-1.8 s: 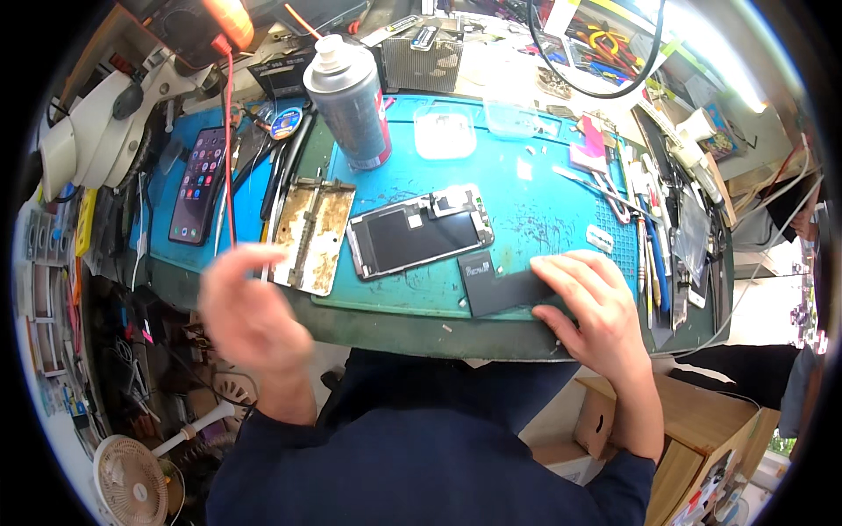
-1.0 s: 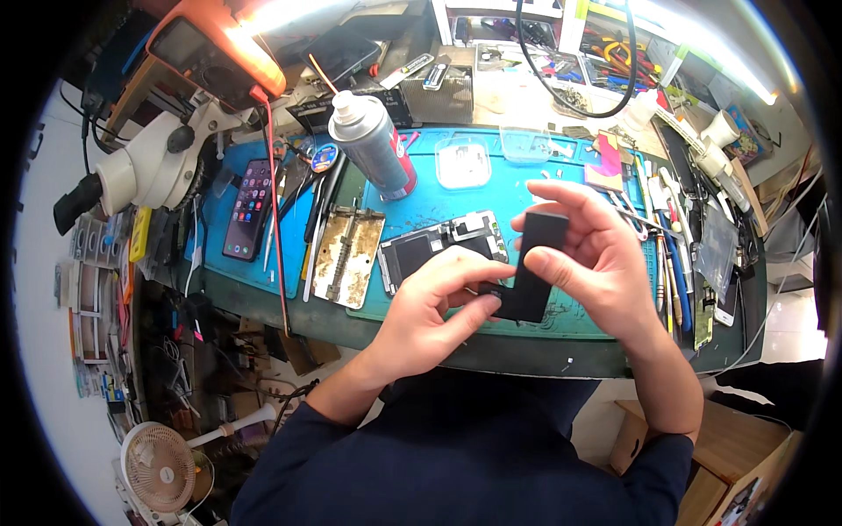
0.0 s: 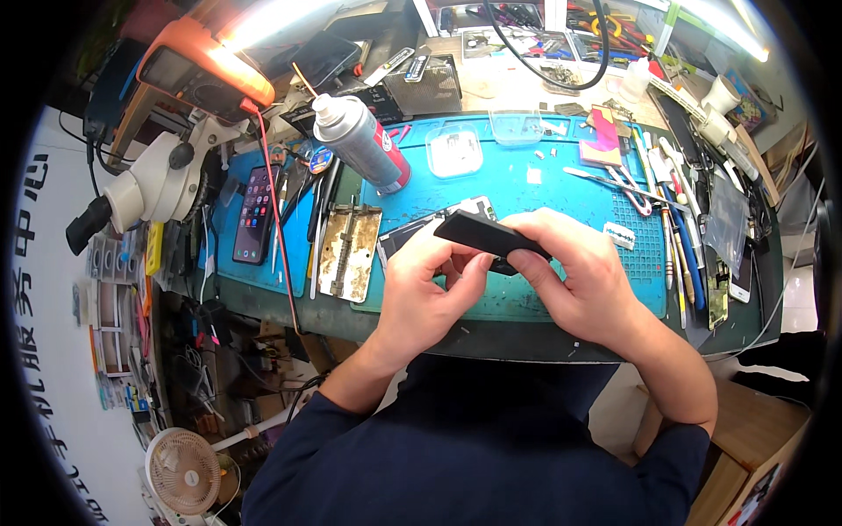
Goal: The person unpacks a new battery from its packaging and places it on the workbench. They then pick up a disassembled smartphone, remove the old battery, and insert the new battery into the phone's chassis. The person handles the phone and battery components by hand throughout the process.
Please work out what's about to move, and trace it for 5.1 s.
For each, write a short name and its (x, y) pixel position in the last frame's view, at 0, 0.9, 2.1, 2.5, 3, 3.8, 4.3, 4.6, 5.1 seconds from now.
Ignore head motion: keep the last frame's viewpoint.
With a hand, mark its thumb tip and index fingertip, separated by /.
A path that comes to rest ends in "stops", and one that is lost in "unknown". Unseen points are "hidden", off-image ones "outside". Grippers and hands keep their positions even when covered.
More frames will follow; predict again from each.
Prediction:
black L-shaped phone battery: (497, 241) (496, 261) (525, 318) (567, 268) (586, 234) (571, 231) (587, 245) (582, 254) (592, 261)
left hand: (481, 258)/(484, 248) (488, 284)/(491, 264) (509, 343)/(514, 322) (396, 243)/(394, 231) (399, 208)/(401, 195) (528, 257)/(524, 243) (527, 268)/(528, 252) (524, 266)/(519, 249) (534, 279)/(526, 256)
right hand: (518, 258)/(507, 230) (508, 283)/(499, 254) (530, 338)/(526, 308) (554, 297)/(557, 264) (591, 250)/(579, 210) (564, 257)/(562, 226) (584, 252)/(579, 226) (567, 266)/(574, 228) (550, 282)/(583, 243)

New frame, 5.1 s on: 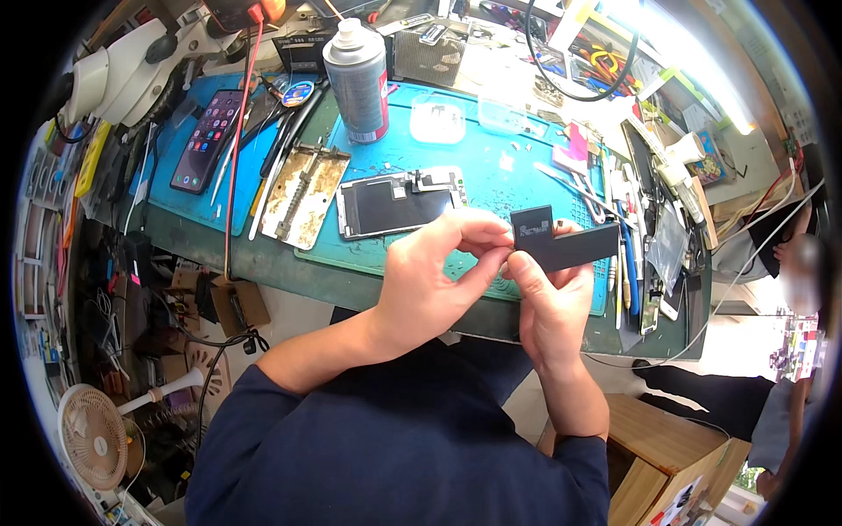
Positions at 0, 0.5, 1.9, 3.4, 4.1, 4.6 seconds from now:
black L-shaped phone battery: (558, 246) (574, 257) (534, 287) (411, 269) (412, 265) (387, 227)
clear plastic bag: (667, 249) (667, 249) (667, 249) (709, 233) (647, 161) (647, 161)
left hand: (499, 253)/(499, 228) (506, 262)/(517, 244) (489, 304)/(502, 278) (390, 280)/(395, 259) (389, 273)/(399, 253) (360, 247)/(361, 211)
right hand: (514, 258)/(549, 229) (530, 260)/(565, 226) (531, 310)/(538, 285) (712, 258)/(719, 247) (672, 260)/(683, 213) (676, 259)/(691, 220)

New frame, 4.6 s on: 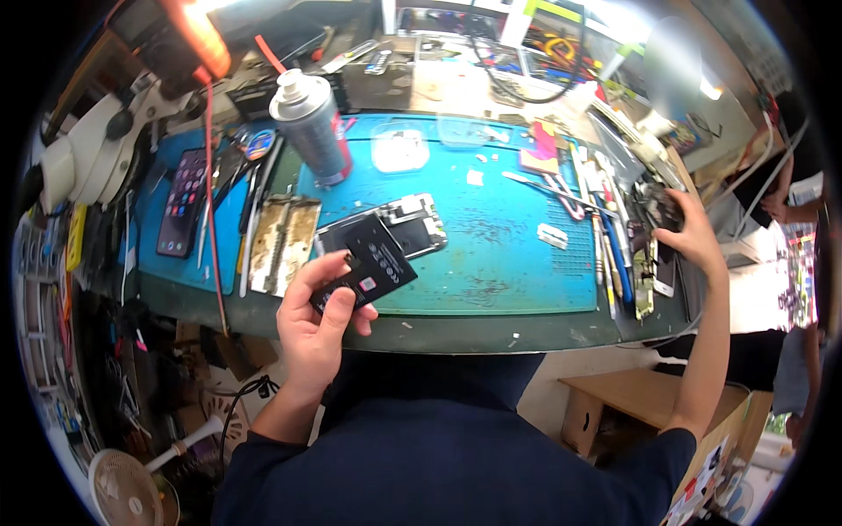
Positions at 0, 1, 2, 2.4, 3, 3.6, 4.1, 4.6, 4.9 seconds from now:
black L-shaped phone battery: (366, 267) (507, 285) (562, 175) (560, 162) (560, 162) (561, 171) (562, 176) (586, 137) (577, 162)
phone screen assembly: (392, 227) (392, 227) (383, 231) (386, 236) (476, 198) (488, 188) (401, 212) (409, 221) (409, 226)
open phone chassis: (657, 208) (496, 288) stops
left hand: (344, 291)/(339, 255) (485, 315)/(468, 264) (364, 268)/(355, 198) (370, 244)/(360, 211) (481, 223)/(450, 172) (425, 167)/(436, 154) (356, 225)/(343, 174) (370, 233)/(346, 195) (365, 228)/(346, 195)
right hand: (663, 234)/(671, 191) (516, 302)/(508, 255) (570, 173)/(580, 150) (557, 189)/(565, 162) (519, 247)/(518, 184) (542, 180)/(525, 154) (565, 210)/(568, 158) (621, 137)/(619, 132) (629, 149)/(610, 153)

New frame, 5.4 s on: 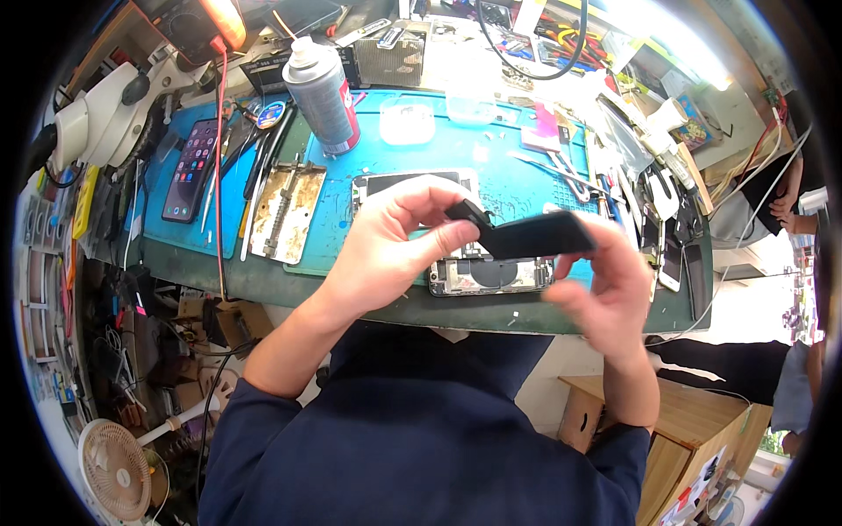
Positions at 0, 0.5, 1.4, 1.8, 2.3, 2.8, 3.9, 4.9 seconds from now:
black L-shaped phone battery: (524, 235) (471, 296) (491, 289) (483, 323) (483, 329) (478, 333) (491, 328) (483, 337)
left hand: (470, 233)/(475, 206) (478, 267)/(490, 226) (474, 283)/(480, 265) (468, 312)/(472, 300) (467, 317)/(471, 308) (465, 327)/(469, 312) (475, 319)/(486, 309) (478, 322)/(485, 317)
right hand: (540, 276)/(550, 220) (514, 302)/(504, 292) (516, 300)/(514, 267) (496, 338)/(502, 307) (498, 337)/(500, 300) (499, 340)/(500, 304) (515, 338)/(522, 299) (509, 339)/(510, 303)

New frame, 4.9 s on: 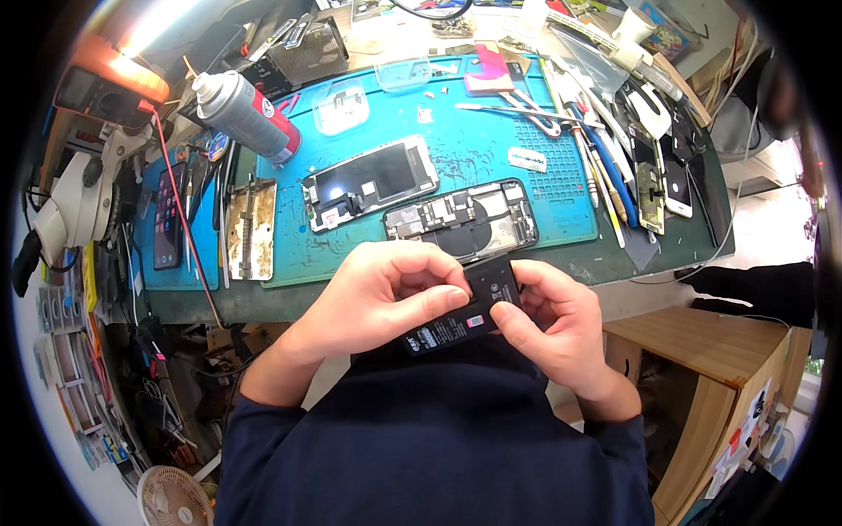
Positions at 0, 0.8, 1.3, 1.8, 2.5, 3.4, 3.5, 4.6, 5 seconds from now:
black L-shaped phone battery: (470, 312) (484, 269) (486, 248) stops
left hand: (455, 299)/(463, 292) (443, 312)/(448, 254) (446, 294)/(454, 249) (440, 292)/(445, 247) (434, 293)/(444, 247) (445, 301)/(445, 256) (445, 300)/(446, 255) (449, 302)/(441, 257) (445, 293)/(439, 252)
right hand: (496, 311)/(489, 270) (513, 298)/(519, 219) (511, 275)/(518, 228) (506, 270)/(514, 224) (511, 267)/(512, 224) (521, 263)/(514, 224) stops

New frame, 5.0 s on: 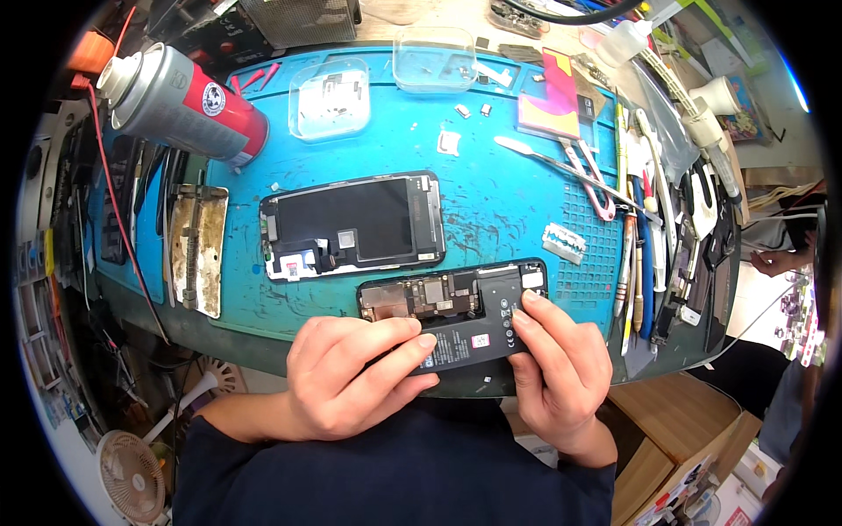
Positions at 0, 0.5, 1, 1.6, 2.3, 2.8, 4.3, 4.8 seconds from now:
left hand: (421, 371)/(425, 339) (430, 384)/(425, 342) (463, 362)/(509, 283) (465, 362)/(508, 282) (465, 371)/(474, 274) (454, 372)/(451, 278) (447, 373)/(467, 329) (454, 376)/(471, 330)

